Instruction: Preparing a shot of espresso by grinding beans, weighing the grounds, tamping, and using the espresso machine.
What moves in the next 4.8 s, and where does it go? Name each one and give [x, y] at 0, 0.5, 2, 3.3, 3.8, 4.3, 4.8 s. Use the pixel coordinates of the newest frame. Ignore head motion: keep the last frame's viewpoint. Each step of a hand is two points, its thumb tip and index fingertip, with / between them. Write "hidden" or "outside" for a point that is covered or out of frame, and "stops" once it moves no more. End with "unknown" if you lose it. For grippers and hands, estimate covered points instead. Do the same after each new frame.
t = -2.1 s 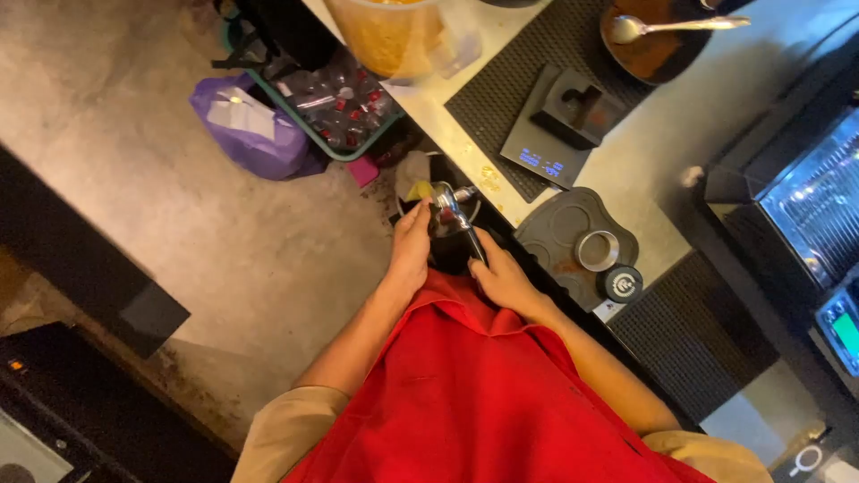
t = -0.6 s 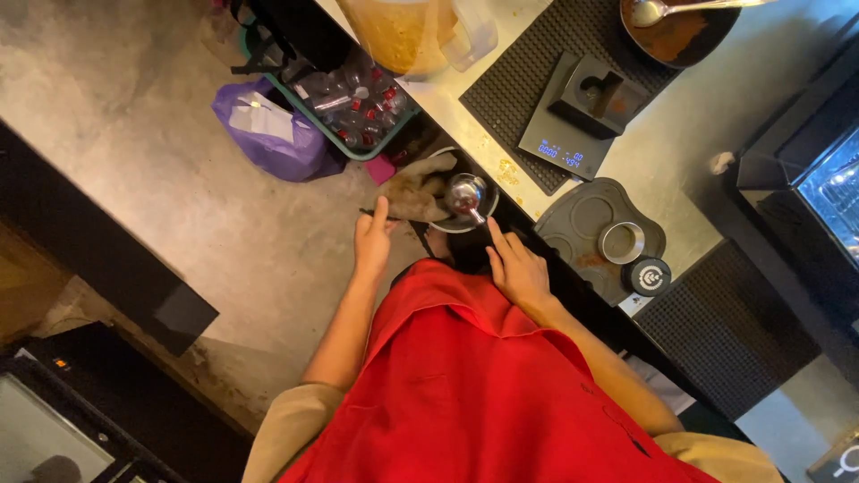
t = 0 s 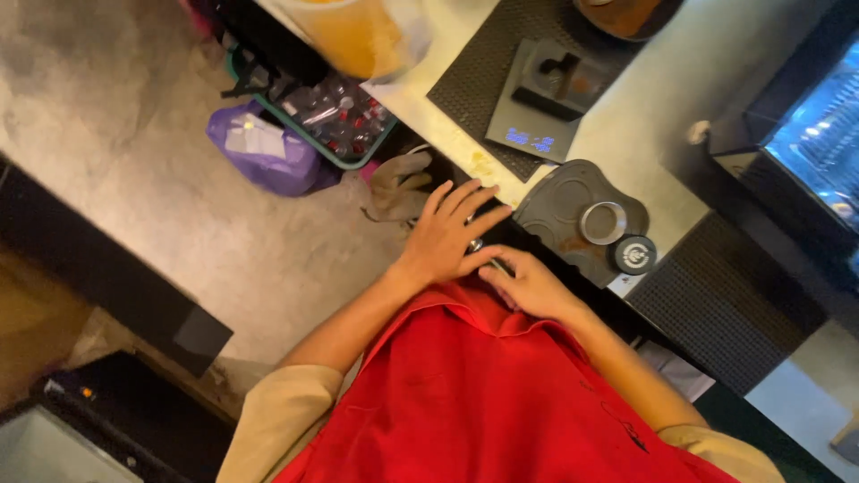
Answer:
black-handled portafilter: [483, 252] [583, 167] [615, 224] [615, 125] [579, 69] [581, 75] [592, 75]
metal dosing ring: [603, 223] hidden [613, 205] [591, 116] [558, 59] [562, 67] [566, 63]
left hand: [506, 253]/[513, 208] [588, 222]/[585, 206] [599, 254]/[606, 246] [537, 139]/[554, 34] [512, 108]/[539, 27] [520, 112]/[543, 26] [474, 87]/[474, 54]
right hand: [486, 272]/[474, 265] [608, 207]/[589, 196] [619, 252]/[589, 270] [640, 151]/[639, 169] [600, 81]/[609, 101] [601, 78]/[621, 66] [619, 116]/[634, 121]

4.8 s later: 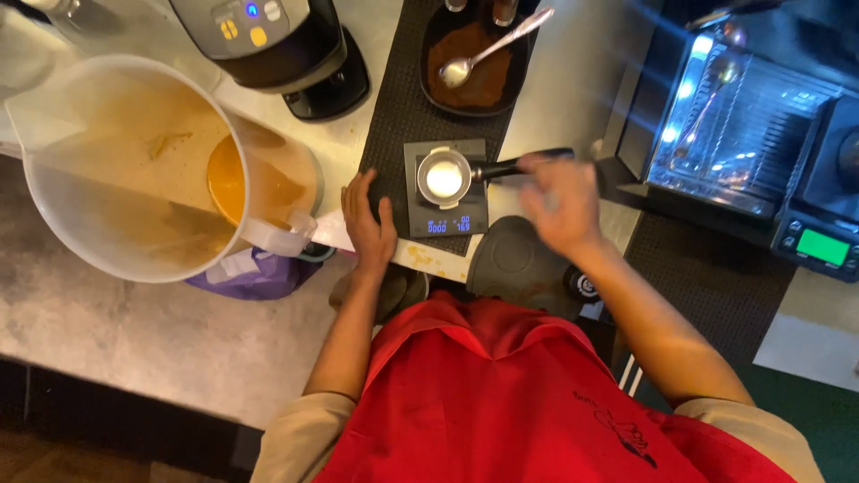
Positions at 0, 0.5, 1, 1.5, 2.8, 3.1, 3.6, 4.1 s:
metal spoon: [490, 50] [488, 62] [506, 50] [507, 52] [491, 169] [534, 40] [526, 52] [504, 61]
left hand: [385, 197]/[371, 172] [381, 202]/[376, 175] [388, 201]/[380, 176] [389, 200]/[381, 175] [394, 188]/[397, 176] stops
right hand: [515, 188]/[531, 188] [531, 32]/[525, 36] [535, 52]/[518, 34] [552, 59]/[535, 50] [536, 185]/[523, 178] [579, 51]/[568, 36] [569, 59]/[557, 50] [539, 58]/[528, 54]

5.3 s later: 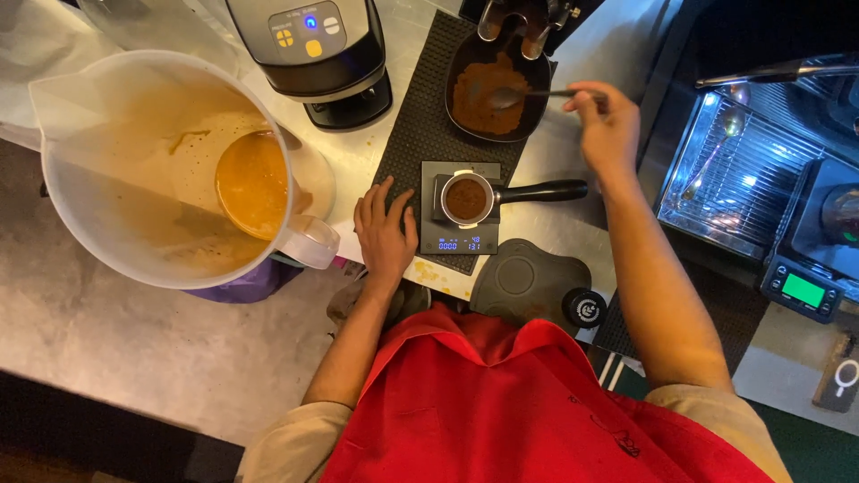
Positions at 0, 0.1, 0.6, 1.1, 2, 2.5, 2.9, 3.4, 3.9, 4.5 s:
metal spoon: [540, 94] [556, 87] [535, 98] [521, 196] [529, 112] [549, 145] [573, 130] [540, 111] [540, 110] [514, 100]
right hand: [579, 93]/[568, 86] [592, 94]/[581, 86] [567, 101]/[556, 94] [561, 211]/[547, 204] [568, 107]/[559, 100] [598, 144]/[586, 132] [625, 146]/[613, 131] [580, 105]/[568, 100] [588, 109]/[574, 99] [563, 129]/[585, 78]

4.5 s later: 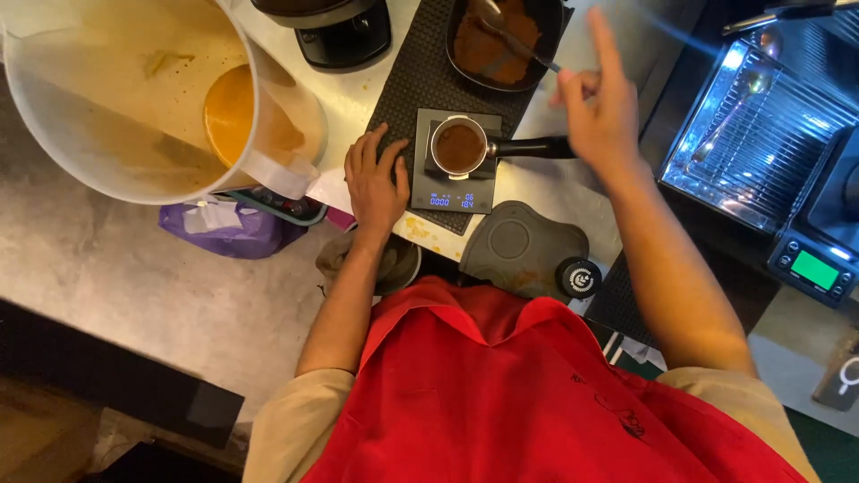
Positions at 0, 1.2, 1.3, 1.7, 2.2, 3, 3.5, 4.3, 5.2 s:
black-handled portafilter: [486, 148] [529, 321] [529, 322] [535, 326] [545, 331] [541, 326] [541, 325] [559, 355] [685, 314]
metal dosing ring: [459, 146] [539, 309] [537, 309] [550, 285] [546, 252] stops
metal spoon: [523, 47] [529, 69] stops
round black coffee distributor: [578, 278] [578, 278] [578, 278] [578, 278] [581, 278] [544, 312] [546, 309] [580, 276] [580, 275]
left hand: [400, 155]/[406, 143] [535, 345]/[578, 301] [532, 345]/[579, 304] [560, 318]/[571, 263] [565, 301]/[600, 266] [534, 340]/[559, 299] [548, 338]/[564, 301] [600, 349]/[622, 313] [666, 329]/[649, 345]
right hand: [569, 74]/[598, 14] [509, 341]/[489, 355] [513, 339]/[495, 358] [525, 342]/[515, 369] [536, 348]/[536, 370] [538, 345]/[532, 361] [536, 344]/[529, 359] [546, 355]/[544, 379] outside

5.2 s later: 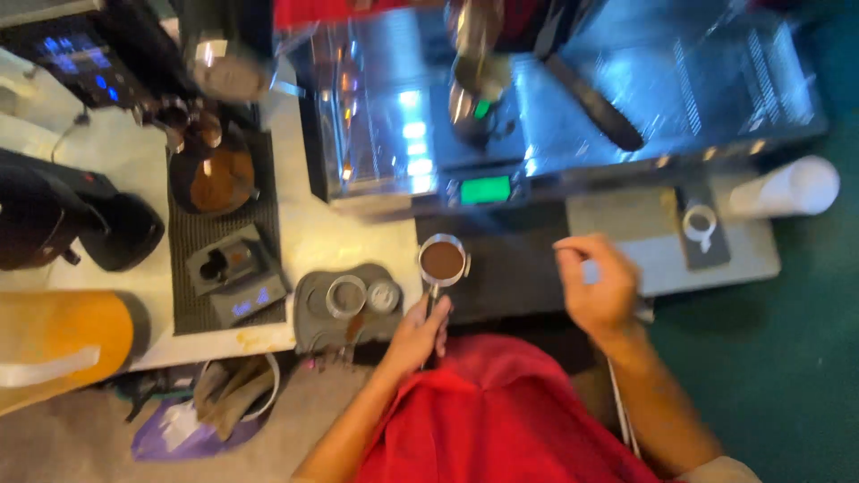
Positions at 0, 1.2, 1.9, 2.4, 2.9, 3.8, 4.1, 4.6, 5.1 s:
black-handled portafilter: [436, 279] [318, 309] [87, 256] [89, 256] [84, 258] [561, 249] [677, 140] [660, 52] [795, 57]
left hand: [447, 299]/[451, 319] [335, 314]/[356, 311] [201, 312]/[190, 297] [208, 310]/[199, 298] [212, 310]/[199, 296] [522, 284]/[521, 270] [593, 251]/[590, 220] [601, 246]/[591, 220] [607, 243]/[604, 212]
right hand: [566, 246]/[557, 246] [357, 321]/[363, 336] [98, 264]/[114, 277] [102, 267]/[115, 279] [98, 267]/[111, 281] [593, 272]/[589, 304] [688, 195]/[670, 181] [650, 58]/[636, 49] [825, 48]/[752, 50]

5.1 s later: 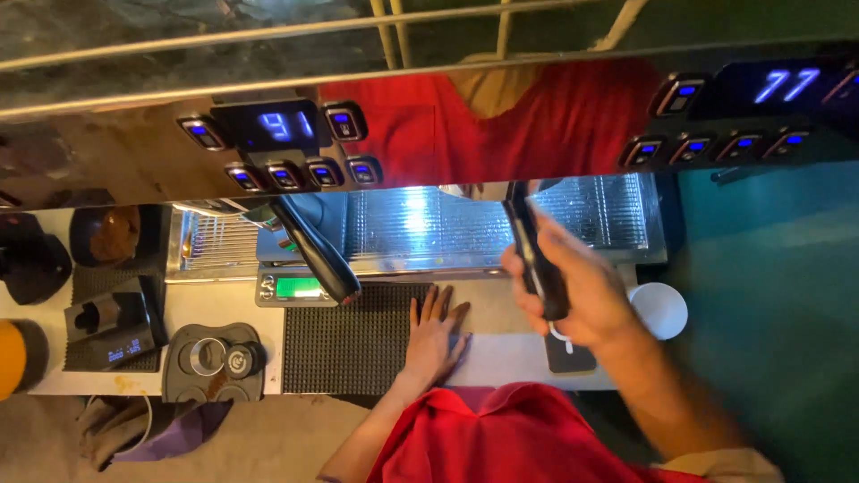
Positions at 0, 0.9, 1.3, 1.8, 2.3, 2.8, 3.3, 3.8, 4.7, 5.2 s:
black-handled portafilter: [523, 228] [537, 225] stops
black-handled portafilter: [298, 231] [298, 231] [298, 231] [298, 231] [298, 231] [298, 231] [298, 231] [298, 231] [180, 216] [252, 234]
scale with green display: [295, 262] [298, 253] [310, 251] [452, 239] [472, 242] stops
small steel pitcher: [271, 217] [285, 216] [302, 214] [453, 186] [466, 196] stops
left hand: [467, 337]/[467, 305] [291, 305]/[264, 252] [300, 304]/[275, 252] [433, 296]/[407, 245] [429, 313]/[416, 299] [473, 335]/[474, 316] [426, 331]/[406, 305] [379, 344]/[347, 316] [321, 350]/[324, 327] [322, 347]/[325, 333]
right hand: [544, 226]/[510, 205] [341, 279]/[362, 238] [363, 274]/[378, 247] [506, 272]/[510, 239] [601, 258]/[601, 230] [753, 330]/[805, 244] [464, 377]/[452, 346] [426, 378]/[413, 353] [181, 206]/[212, 193] [234, 249]/[249, 232]

